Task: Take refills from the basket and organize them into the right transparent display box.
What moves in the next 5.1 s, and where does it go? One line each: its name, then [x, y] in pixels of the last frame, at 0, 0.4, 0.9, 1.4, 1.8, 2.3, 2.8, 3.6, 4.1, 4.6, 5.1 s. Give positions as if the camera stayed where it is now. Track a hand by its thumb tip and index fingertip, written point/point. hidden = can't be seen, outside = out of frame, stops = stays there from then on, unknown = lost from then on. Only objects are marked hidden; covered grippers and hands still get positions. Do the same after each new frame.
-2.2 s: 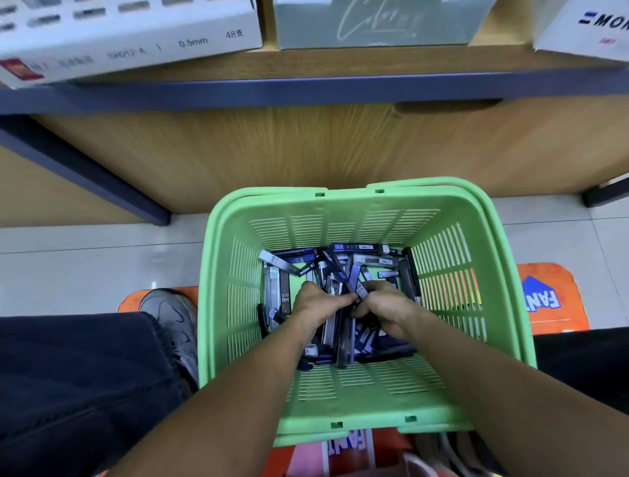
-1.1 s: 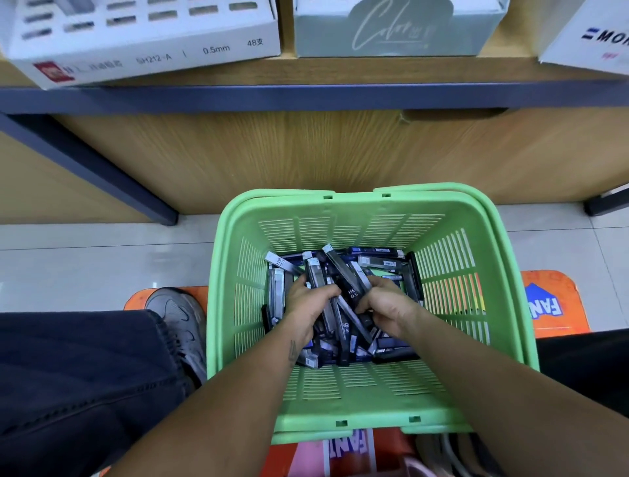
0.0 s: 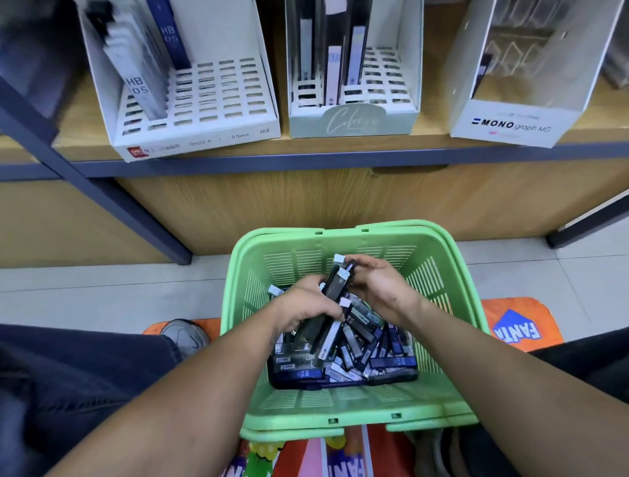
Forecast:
bundle of lead refill cases: [328, 307] [327, 306] [335, 296] [373, 197] [435, 91] [436, 103] [437, 102] [438, 99] [435, 98] [431, 89] [348, 90]
small black refill case: hidden hidden hidden [444, 162] [562, 34] [533, 65] [540, 68] [516, 74] [513, 69] hidden hidden
long refill case with pale pink cap: [333, 329] [341, 321] [349, 313] [385, 229] [452, 128] [452, 137] [455, 137] [456, 134] [453, 134] [454, 125] [397, 130]
left hand: [340, 322]/[340, 298] [352, 303]/[319, 277] [369, 295]/[341, 272] [417, 201]/[396, 169] [483, 88]/[469, 65] [478, 98]/[464, 75] [483, 98]/[472, 74] [485, 94]/[472, 66] [483, 94]/[469, 68] [478, 81]/[473, 61] [415, 62]/[396, 67]
right hand: [349, 279]/[337, 266] [357, 275]/[354, 273] [360, 268]/[352, 257] [463, 151]/[444, 146] [570, 29]/[575, 2] [543, 52]/[542, 35] [532, 40]/[559, 55] [520, 74]/[515, 68] [520, 67]/[528, 53] [486, 61]/[471, 47] [388, 97]/[370, 40]

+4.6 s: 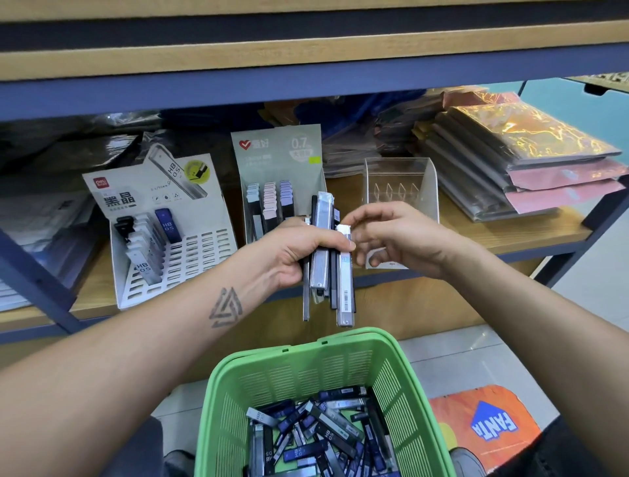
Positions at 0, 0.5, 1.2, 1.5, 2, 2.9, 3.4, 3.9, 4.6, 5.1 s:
bundle of lead refill cases: [326, 258] [272, 270] [216, 261] [213, 249] [227, 213] [218, 220] [224, 219] stops
long refill case with pale pink cap: [345, 276] [304, 289] [262, 256] [271, 247] [303, 201] [304, 202] [298, 195] [298, 194] [299, 194] [296, 202]
black HB 0.5 refill case: hidden hidden [243, 281] [237, 268] [248, 236] [239, 242] [245, 241] stops
left hand: [351, 252]/[347, 240] [301, 260]/[302, 249] [232, 255]/[237, 242] [230, 242]/[229, 235] [244, 213]/[251, 210] [235, 220]/[240, 217] [242, 220]/[250, 217] stops
right hand: [354, 240]/[345, 233] [293, 274]/[282, 241] [256, 251]/[248, 220] [271, 236]/[265, 207] [302, 179]/[297, 166] [304, 177]/[299, 165] [302, 178]/[297, 166] [304, 180]/[298, 168] [304, 180]/[298, 169] [306, 180]/[293, 174]

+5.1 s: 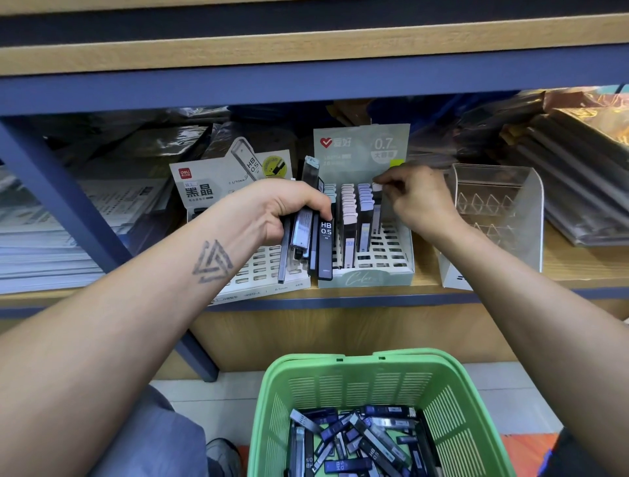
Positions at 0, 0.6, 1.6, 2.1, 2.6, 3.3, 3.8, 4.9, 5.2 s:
bundle of lead refill cases: [307, 222] [307, 226] [235, 218] [166, 229] [133, 261] [140, 262] [140, 262] [142, 250] [139, 257]
black HB 0.5 refill case: [325, 249] [329, 251] [285, 238] [250, 222] [186, 201] [194, 229] [195, 229] hidden hidden
left hand: [325, 225]/[332, 223] [327, 226]/[333, 224] [257, 216]/[254, 214] [193, 223]/[188, 218] [162, 261]/[144, 259] [166, 259]/[157, 253] [167, 259]/[158, 251] [165, 243]/[170, 237] [164, 249]/[165, 243]
right hand: [390, 186]/[375, 178] [393, 176]/[378, 159] [290, 226]/[294, 207] [255, 206]/[248, 194] [187, 184]/[181, 174] [202, 210]/[190, 206] [201, 213]/[188, 212] [194, 199]/[184, 191] [179, 191]/[188, 191]

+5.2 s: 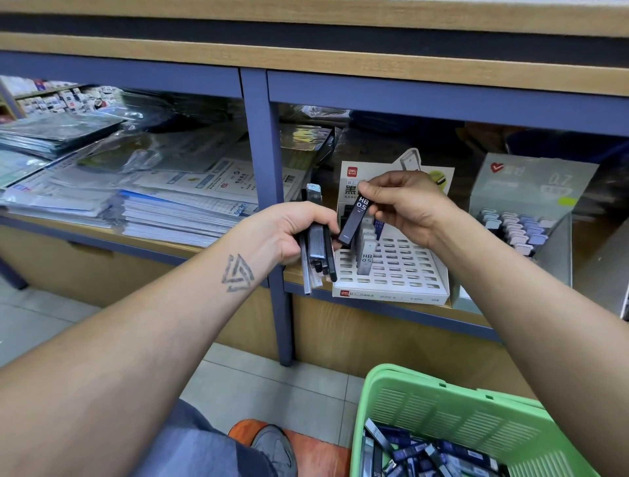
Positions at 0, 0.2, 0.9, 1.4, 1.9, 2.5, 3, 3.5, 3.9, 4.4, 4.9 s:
black HB 0.5 refill case: [354, 219] [352, 219] [347, 231] [345, 230] [346, 233] hidden hidden [348, 234] stops
black HB 0.5 refill case: hidden hidden hidden hidden hidden [335, 251] [345, 236] [372, 209] [366, 205] [360, 215] [347, 238]
left hand: [336, 238]/[342, 234] [331, 242]/[333, 237] [330, 244]/[330, 239] [330, 243]/[330, 239] [330, 243]/[331, 238] [337, 233]/[340, 229] [344, 228]/[346, 229] [339, 230]/[337, 226] [336, 232]/[339, 227] [331, 241]/[332, 233] [332, 240]/[333, 233]
right hand: [358, 189]/[364, 190] [362, 193]/[362, 189] [349, 211]/[347, 208] [348, 213]/[347, 208] [349, 211]/[342, 207] [336, 225]/[344, 220] [347, 250]/[334, 224] [375, 214]/[367, 203] [378, 215]/[361, 201] [372, 194]/[365, 185] [347, 221]/[341, 214]

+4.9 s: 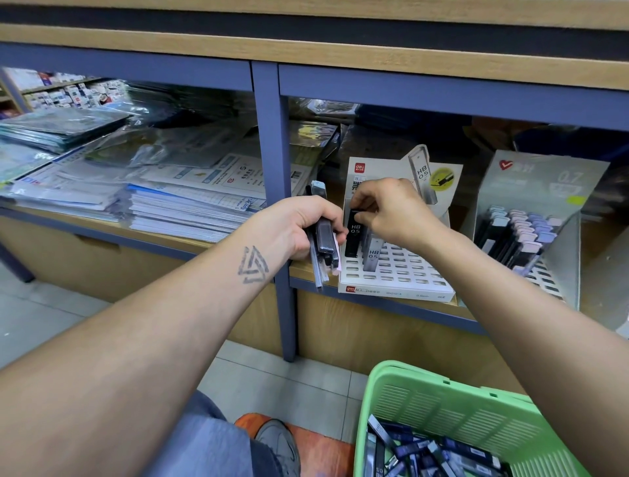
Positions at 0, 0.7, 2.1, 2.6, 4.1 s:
bundle of lead refill cases: [322, 236] [326, 228] [582, 254] outside outside
left hand: [339, 236]/[340, 229] [346, 222]/[348, 214] [612, 252]/[625, 245] outside outside
right hand: [354, 217]/[348, 210] [366, 217]/[351, 218] outside outside outside

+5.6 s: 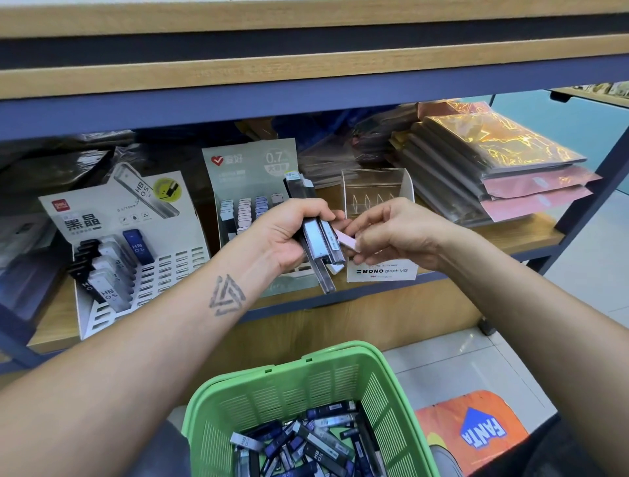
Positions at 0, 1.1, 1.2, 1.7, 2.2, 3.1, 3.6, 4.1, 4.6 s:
bundle of lead refill cases: [316, 234] [326, 248] [326, 248] [323, 248] [321, 250] [305, 252] [298, 249] [206, 236] [38, 275]
small pink refill case: [347, 240] [382, 243] [380, 244] [380, 245] [378, 250] stops
black HB 0.5 refill case: hidden hidden hidden hidden hidden [327, 231] [352, 212] [256, 228] [143, 241]
left hand: [334, 226]/[339, 218] [343, 244]/[347, 234] [343, 244]/[345, 233] [341, 245]/[345, 236] [338, 245]/[344, 232] [325, 249]/[345, 236] [318, 243]/[324, 233] [225, 218]/[228, 211] [72, 232]/[61, 232]
right hand: [361, 250]/[349, 241] [380, 240]/[389, 240] [380, 243]/[389, 244] [388, 239]/[383, 236] [356, 228]/[354, 226] [325, 228]/[324, 227] [350, 208]/[353, 183] [255, 205]/[255, 192] [141, 222]/[136, 209]

